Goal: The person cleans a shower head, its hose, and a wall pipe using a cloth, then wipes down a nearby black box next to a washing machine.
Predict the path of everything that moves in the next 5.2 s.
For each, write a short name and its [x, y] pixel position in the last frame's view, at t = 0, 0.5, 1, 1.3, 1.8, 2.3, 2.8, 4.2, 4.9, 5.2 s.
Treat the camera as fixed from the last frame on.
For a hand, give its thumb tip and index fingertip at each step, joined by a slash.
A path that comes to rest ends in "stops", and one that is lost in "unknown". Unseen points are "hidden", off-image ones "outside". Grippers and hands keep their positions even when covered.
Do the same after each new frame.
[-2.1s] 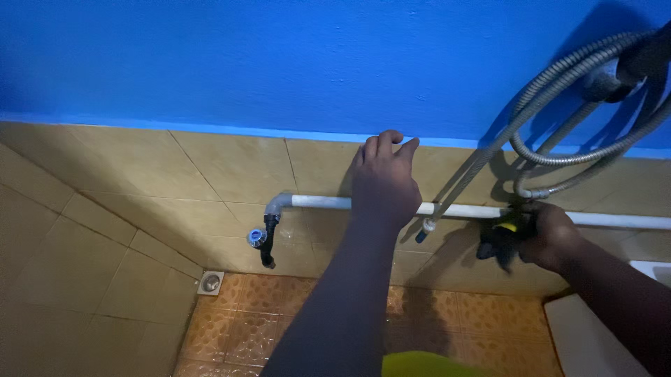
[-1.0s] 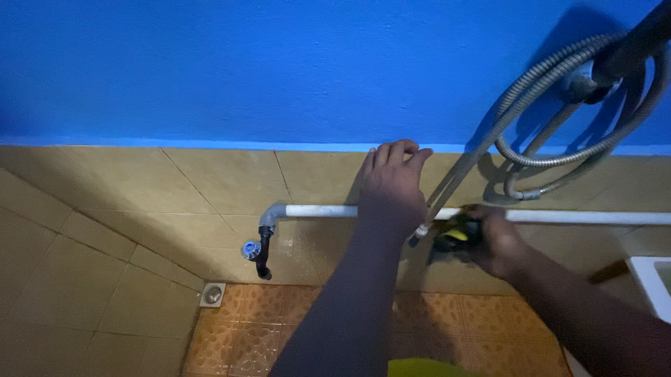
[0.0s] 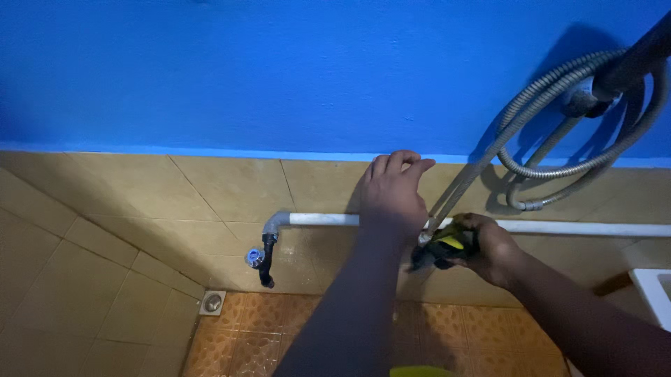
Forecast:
yellow and grey cloth: [446, 246] [456, 247] [425, 253] [456, 247] [434, 246] [532, 253] [574, 259] [603, 268] [608, 256] [617, 262]
left hand: [411, 196]/[430, 160] [393, 198]/[421, 166] [382, 187]/[418, 165] [380, 190]/[411, 162] [396, 190]/[418, 162] [465, 198]/[481, 154] [539, 215]/[539, 158] [560, 243]/[575, 180] [566, 205]/[570, 164] [566, 219]/[566, 170]
right hand: [465, 217]/[449, 223] [468, 217]/[449, 220] [440, 227]/[422, 226] [466, 220]/[447, 225] [463, 219]/[442, 225] [552, 224]/[528, 228] [609, 234]/[580, 235] [644, 254]/[607, 244] [653, 236]/[616, 232] [646, 234]/[617, 232]

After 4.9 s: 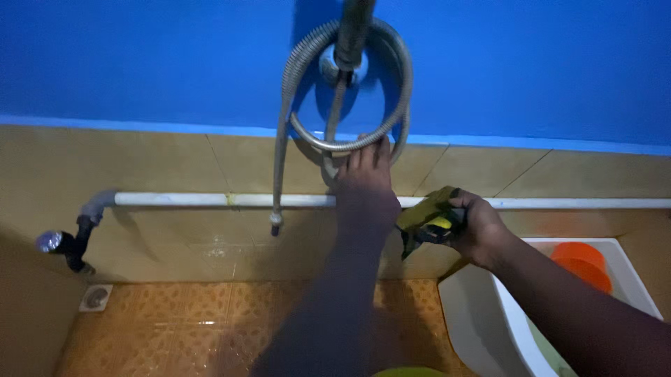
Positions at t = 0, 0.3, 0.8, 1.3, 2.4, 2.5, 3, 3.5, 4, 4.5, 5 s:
yellow and grey cloth: [430, 220] [445, 226] [406, 230] [467, 223] [436, 221] [416, 225] [473, 227] [428, 225] [449, 221] [482, 226] [447, 225]
left hand: [381, 171]/[381, 131] [384, 184]/[380, 138] [389, 189]/[393, 138] [388, 178]/[389, 133] [390, 189]/[389, 135] [390, 181]/[391, 131] [377, 183]/[385, 133] [392, 182]/[391, 138] [396, 177]/[387, 136] [390, 194]/[391, 138] [393, 186]/[396, 133]
right hand: [458, 198]/[439, 198] [464, 199]/[446, 200] [407, 201]/[397, 207] [481, 202]/[465, 202] [448, 199]/[432, 209] [425, 196]/[404, 208] [480, 199]/[467, 206] [453, 203]/[433, 205] [474, 205]/[458, 212] [517, 206]/[495, 207] [470, 202]/[452, 204]

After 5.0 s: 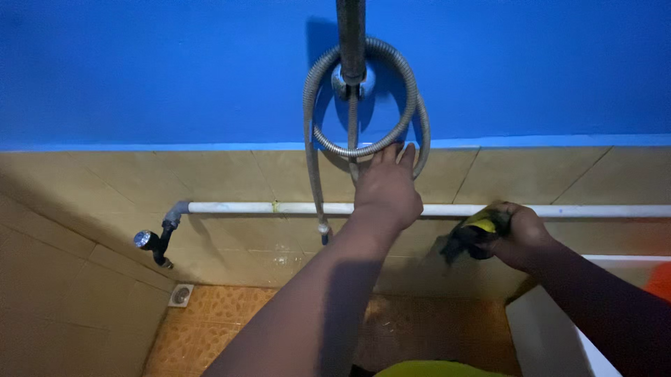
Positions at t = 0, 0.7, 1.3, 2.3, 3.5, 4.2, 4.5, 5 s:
yellow and grey cloth: [475, 232] [479, 236] [523, 236] [509, 210] [506, 215] [473, 223] [548, 231] [461, 233]
left hand: [405, 189]/[408, 140] [398, 199]/[405, 145] [395, 204]/[404, 150] [403, 209]/[401, 152] stops
right hand: [499, 208]/[480, 210] [510, 218]/[499, 219] [535, 204]/[522, 211] [527, 189]/[507, 188] [540, 184]/[521, 186] [502, 196]/[489, 201] [570, 199]/[552, 205] [495, 212]/[484, 216]

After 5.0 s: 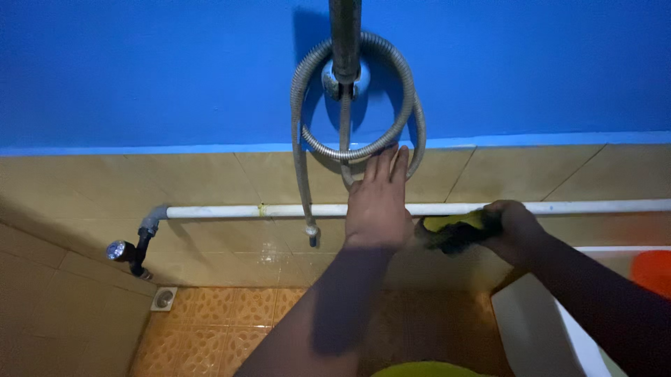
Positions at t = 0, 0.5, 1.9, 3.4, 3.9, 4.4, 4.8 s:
yellow and grey cloth: [457, 229] [526, 229] [464, 131] [408, 63] [470, 18] outside outside
left hand: [401, 209]/[400, 144] [400, 210]/[404, 147] [341, 101]/[312, 78] outside outside outside outside
right hand: [493, 207]/[481, 211] [542, 211]/[532, 213] [478, 114]/[470, 122] [385, 66]/[384, 57] outside outside outside

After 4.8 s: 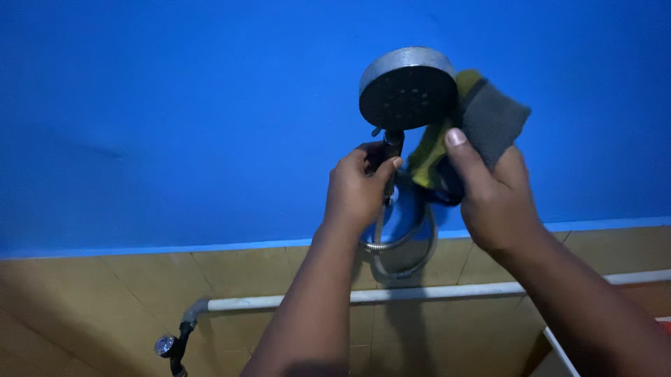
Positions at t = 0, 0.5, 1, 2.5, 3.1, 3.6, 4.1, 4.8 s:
yellow and grey cloth: [464, 134] [457, 106] [457, 101] [448, 151] [422, 176] [415, 186] [464, 136] [425, 182]
left hand: [398, 163]/[384, 153] [396, 130]/[377, 112] [402, 137]/[381, 120] [389, 150]/[380, 132] [385, 143]/[373, 126] [390, 153]/[377, 134] [387, 154]/[374, 135] [394, 153]/[384, 137]
right hand: [455, 138]/[439, 136] [436, 116]/[429, 119] [430, 108]/[425, 116] [510, 107]/[447, 102] [457, 124]/[410, 133] [466, 137]/[413, 140] [523, 94]/[464, 89] [467, 138]/[416, 143]

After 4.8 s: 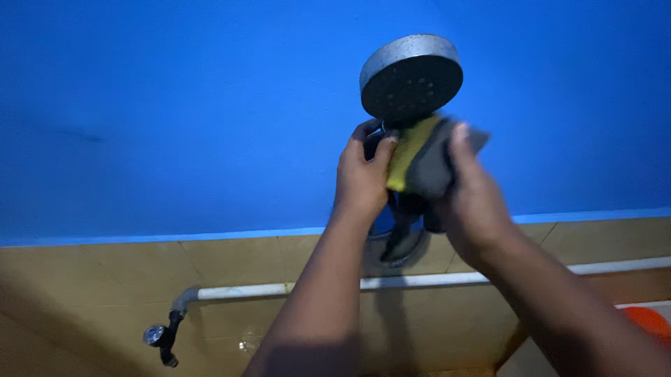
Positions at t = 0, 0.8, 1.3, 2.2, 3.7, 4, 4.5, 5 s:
yellow and grey cloth: [425, 168] [405, 215] [400, 206] [359, 160] [358, 150] [362, 122] [358, 136] [351, 156]
left hand: [393, 138]/[384, 122] [367, 146]/[374, 136] [403, 228]/[353, 178] [381, 153]/[362, 151] [375, 161]/[376, 155] [363, 116]/[373, 108] [365, 133]/[371, 120] [384, 170]/[378, 155]
right hand: [467, 126]/[416, 129] [397, 202]/[388, 218] [408, 183]/[393, 199] [418, 181]/[392, 208] [419, 169]/[399, 156] [435, 153]/[404, 142] [443, 145]/[400, 141] [450, 152]/[401, 146]

